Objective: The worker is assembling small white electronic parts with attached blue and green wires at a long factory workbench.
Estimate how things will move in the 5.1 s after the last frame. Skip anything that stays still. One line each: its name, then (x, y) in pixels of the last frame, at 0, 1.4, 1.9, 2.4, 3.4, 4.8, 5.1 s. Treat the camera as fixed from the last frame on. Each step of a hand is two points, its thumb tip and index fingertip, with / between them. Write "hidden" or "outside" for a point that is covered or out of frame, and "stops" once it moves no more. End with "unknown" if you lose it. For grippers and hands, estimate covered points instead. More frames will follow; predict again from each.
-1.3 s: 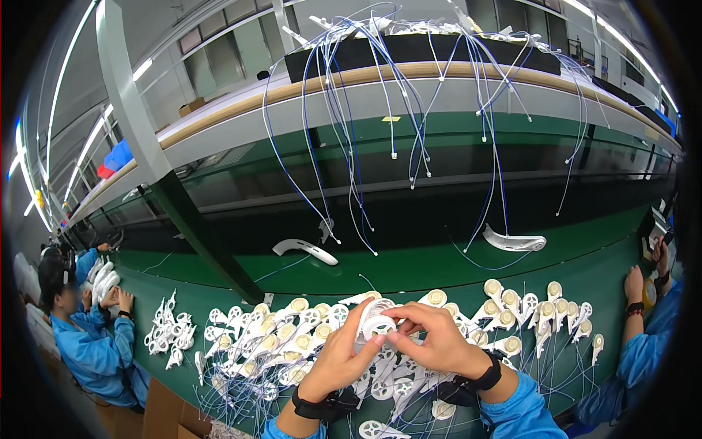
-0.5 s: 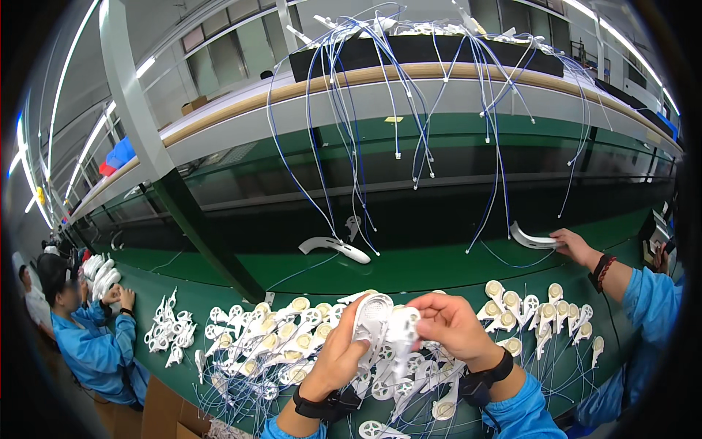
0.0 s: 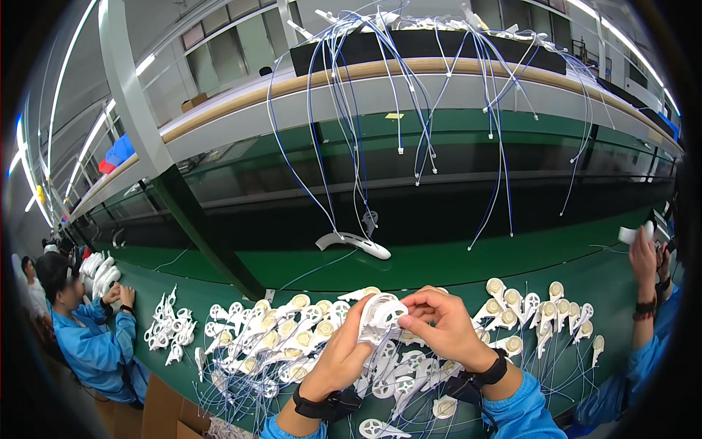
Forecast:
curved white plastic housing: (374, 320) (390, 329) (392, 332) (393, 333) (386, 317) (349, 318) (360, 316)
white wheel-shaped part with wires: (387, 316) (402, 323) (403, 328) (402, 329) (396, 312) (421, 300) (416, 308)
left hand: (367, 342)/(371, 296) (395, 347)/(392, 312) (388, 340)/(393, 317) (384, 338)/(393, 326) (386, 331)/(386, 302) (330, 312)/(353, 294) (346, 313)/(363, 296)
right hand: (401, 321)/(400, 308) (397, 330)/(396, 308) (394, 336)/(398, 313) (394, 331)/(396, 313) (397, 329)/(407, 296) (416, 313)/(423, 281) (419, 315)/(421, 288)

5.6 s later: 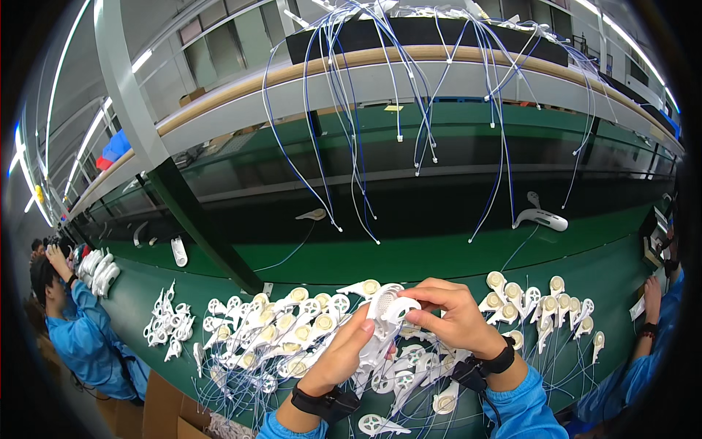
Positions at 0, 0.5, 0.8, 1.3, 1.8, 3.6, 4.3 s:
curved white plastic housing: (380, 318) (383, 323) (385, 322) (391, 321) (398, 326) (486, 297) (596, 204)
white wheel-shaped part with wires: (533, 199) (533, 199) (533, 199) (533, 199) (533, 199) (533, 199) (615, 192)
left hand: (368, 318)/(386, 302) (381, 327)/(392, 307) (389, 327)/(394, 307) (390, 331)/(392, 319) (393, 332)/(398, 328) (310, 324)/(357, 298) (410, 277)/(403, 274)
right hand: (407, 316)/(402, 295) (404, 318)/(400, 293) (404, 319)/(403, 295) (402, 317)/(403, 288) (394, 324)/(401, 319) (492, 255)/(489, 279) (593, 229)/(600, 234)

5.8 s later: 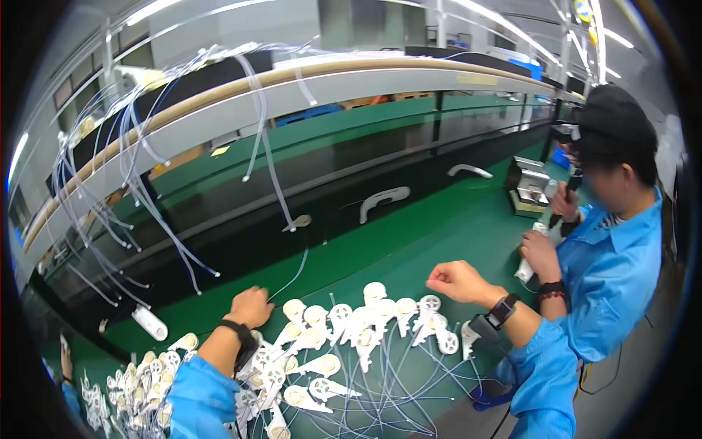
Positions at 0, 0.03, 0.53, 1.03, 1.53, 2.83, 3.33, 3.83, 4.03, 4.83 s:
curved white plastic housing: (149, 323) (149, 323) (149, 323) (149, 323) (149, 323) (179, 382) (182, 386) (173, 378) (205, 413) (251, 402)
white wheel-shaped part with wires: (299, 223) (299, 223) (299, 223) (308, 265) (292, 280) outside (135, 419) (134, 410) (128, 419) (120, 385)
left hand: (273, 305)/(266, 301) (276, 304)/(268, 300) (279, 296)/(277, 295) (298, 351)/(295, 349) (198, 320)/(197, 326) (170, 387)/(167, 366) (174, 399)/(180, 385) (153, 401)/(149, 373) (159, 412)/(198, 403) (202, 419)/(212, 387)
right hand: (430, 287)/(434, 286) (430, 286)/(434, 285) (361, 281)/(367, 283) (327, 269)/(321, 253) (323, 269)/(327, 272) (264, 404)/(242, 389) (209, 397)/(196, 381) (207, 398)/(205, 389) (222, 402)/(214, 392) (207, 371)/(207, 365)

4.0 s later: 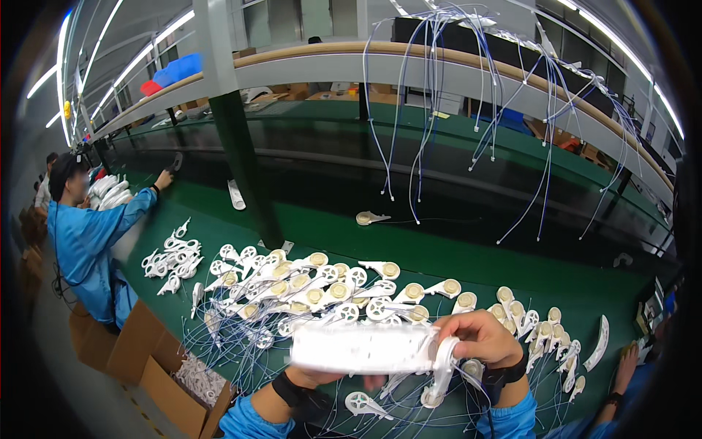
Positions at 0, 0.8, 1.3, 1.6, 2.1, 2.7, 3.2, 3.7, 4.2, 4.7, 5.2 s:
curved white plastic housing: (364, 348) (406, 358) (415, 339) (417, 340) (423, 344) (428, 360) (426, 347) (421, 329) (467, 224) stops
white wheel-shaped part with wires: (444, 360) (434, 308) (395, 309) (390, 308) (393, 310) (380, 320) (367, 320) hidden hidden hidden hidden
curved white plastic housing: (236, 195) (236, 195) (236, 195) (236, 195) (236, 195) (236, 195) (236, 195) (236, 195) (236, 195) (236, 195) (382, 236)
white wheel-shaped part with wires: (370, 218) (370, 218) (370, 218) (370, 218) (370, 218) (370, 218) (370, 218) (370, 218) (504, 248) (521, 258) (550, 275)
left hand: (348, 335)/(391, 340) (396, 360)/(412, 330) (378, 347)/(385, 316) (383, 351)/(387, 319) (388, 353)/(389, 323) (399, 364)/(397, 345) (393, 358)/(386, 343) (389, 345)/(386, 321) (349, 309)/(345, 290) (353, 255)/(348, 242) (368, 231)/(382, 218)
right hand: (452, 351)/(438, 338) (465, 317)/(449, 310) (433, 332)/(432, 312) (426, 329)/(427, 311) (423, 327)/(434, 294) (409, 343)/(412, 329) (401, 335)/(408, 327) (403, 306)/(405, 313) (502, 240)/(507, 250) (522, 258)/(523, 254) (550, 303)/(546, 287)

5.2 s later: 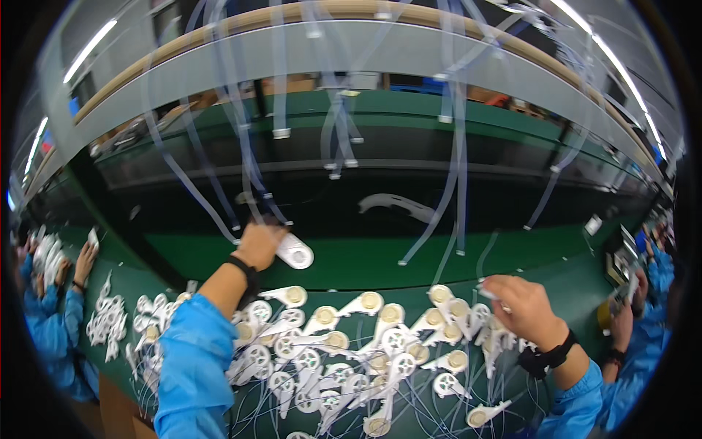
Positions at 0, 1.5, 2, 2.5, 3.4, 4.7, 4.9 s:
curved white plastic housing: (287, 247) (286, 361) (287, 363) (283, 364) (274, 379) (347, 299) (347, 299)
white wheel-shaped part with wires: (487, 291) (278, 370) (272, 371) (271, 371) (262, 381) hidden hidden
left hand: (271, 245)/(283, 228) (286, 384)/(285, 349) (299, 385)/(290, 358) (297, 382)/(291, 357) (302, 392)/(293, 370) (244, 347)/(227, 322) (234, 323)/(222, 301)
right hand: (497, 299)/(488, 285) (324, 364)/(323, 342) (320, 363)/(319, 344) (318, 364)/(319, 346) (302, 371)/(307, 348) (401, 199)/(405, 199) (414, 198)/(415, 196)

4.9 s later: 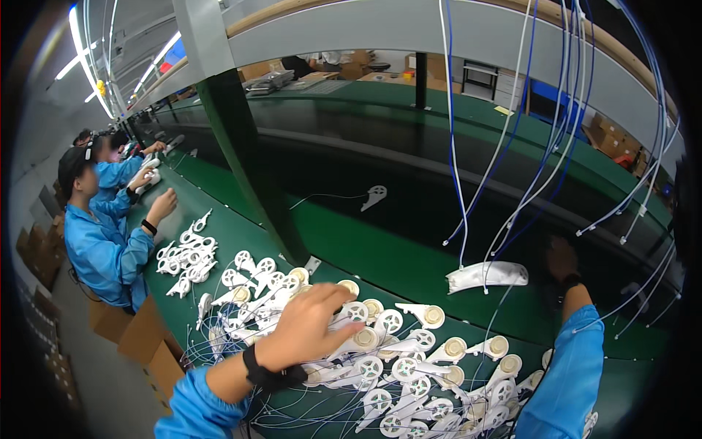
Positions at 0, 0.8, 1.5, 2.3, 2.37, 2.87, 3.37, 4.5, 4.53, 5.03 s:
white wheel-shaped part with wires: hidden (535, 370) outside outside outside outside outside (472, 438) (475, 438) (467, 436)
curved white plastic housing: (197, 231) (197, 231) (197, 231) (197, 231) (197, 231) (333, 269) (94, 399) (292, 421) (284, 422) outside
white wheel-shaped part with wires: (375, 196) (397, 205) hidden hidden hidden hidden hidden hidden hidden hidden
left hand: (358, 326)/(353, 297) (391, 222)/(390, 217) (333, 371)/(311, 352) (331, 286)/(336, 272) (333, 272)/(341, 256) (379, 248)/(382, 241) (389, 324)/(394, 281) (441, 385)/(450, 347) (440, 385)/(449, 345) (440, 388)/(452, 352)
right hand: (552, 248)/(553, 246) (550, 370)/(545, 354) outside outside/(465, 435) outside/(463, 433) outside/(455, 425) (457, 427)/(471, 407) (508, 417)/(516, 393) stops

